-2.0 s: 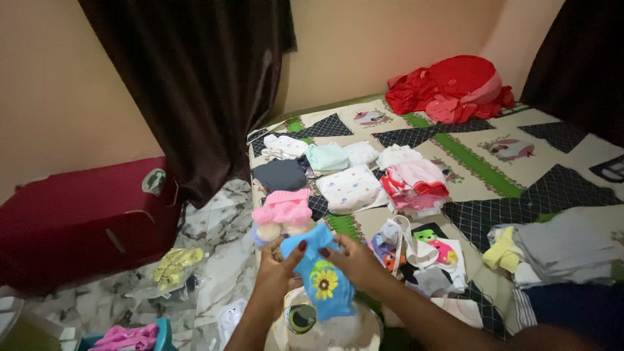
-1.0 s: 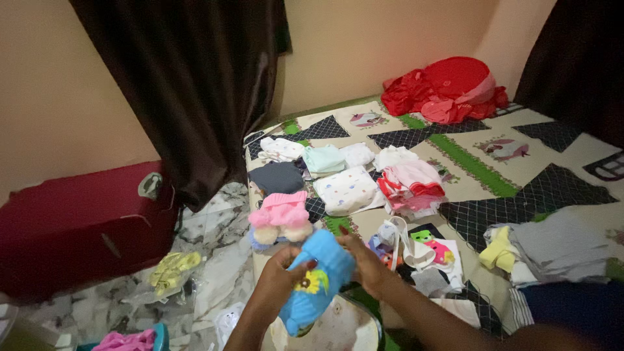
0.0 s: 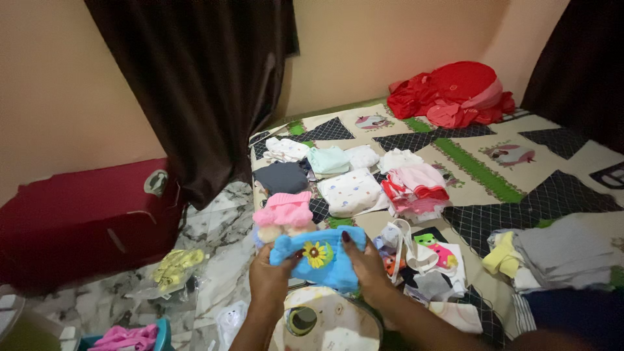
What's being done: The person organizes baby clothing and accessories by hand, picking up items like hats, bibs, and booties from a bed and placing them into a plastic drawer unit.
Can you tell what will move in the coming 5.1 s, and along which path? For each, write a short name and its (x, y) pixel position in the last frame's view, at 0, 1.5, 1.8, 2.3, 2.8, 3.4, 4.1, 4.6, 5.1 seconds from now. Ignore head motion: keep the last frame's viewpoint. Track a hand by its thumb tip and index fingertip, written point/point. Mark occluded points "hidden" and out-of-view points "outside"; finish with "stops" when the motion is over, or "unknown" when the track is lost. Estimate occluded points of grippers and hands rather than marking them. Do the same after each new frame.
blue knit baby hat with sunflower: (320, 257) (324, 244) (306, 211) (287, 213) (285, 222) hidden hidden hidden hidden
left hand: (298, 256)/(293, 244) (305, 255)/(309, 255) (289, 239)/(288, 234) (241, 218)/(248, 216) (210, 219)/(203, 206) unknown
right hand: (344, 238)/(340, 235) (355, 228)/(347, 220) (322, 199)/(322, 188) (305, 200)/(306, 177) (286, 215)/(286, 195) outside outside outside outside

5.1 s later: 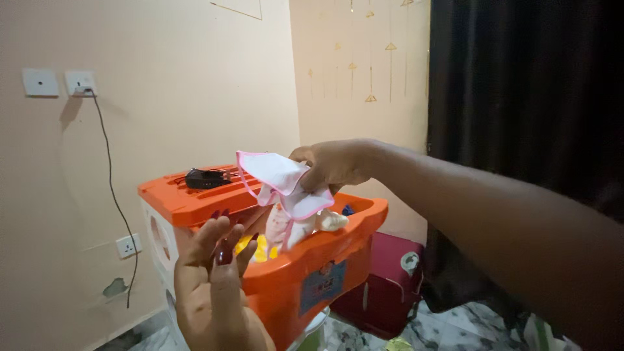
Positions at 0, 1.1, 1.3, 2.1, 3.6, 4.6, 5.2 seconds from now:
white baby bib with pink trim: (288, 190) (425, 163) (612, 189) outside outside outside outside
left hand: (224, 251)/(212, 226) (380, 241)/(371, 222) (570, 267)/(542, 244) outside outside outside outside
right hand: (303, 193)/(289, 177) (445, 170)/(409, 152) outside/(593, 182) outside outside outside outside

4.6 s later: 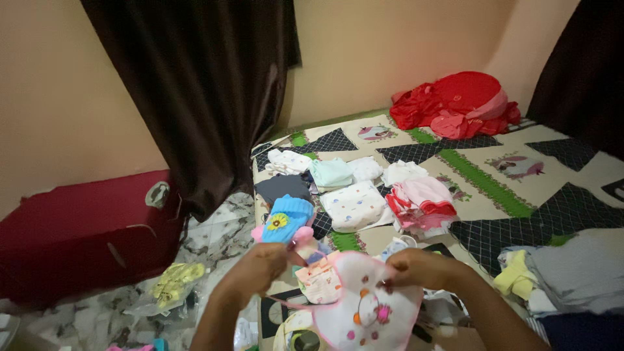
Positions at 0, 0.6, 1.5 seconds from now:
white baby bib with pink trim: (367, 304) (360, 315) (365, 320)
left hand: (286, 256)/(302, 265) (345, 271)/(346, 288) (356, 299)/(350, 305)
right hand: (382, 277)/(385, 282) (350, 280)/(337, 261) (350, 278)/(334, 265)

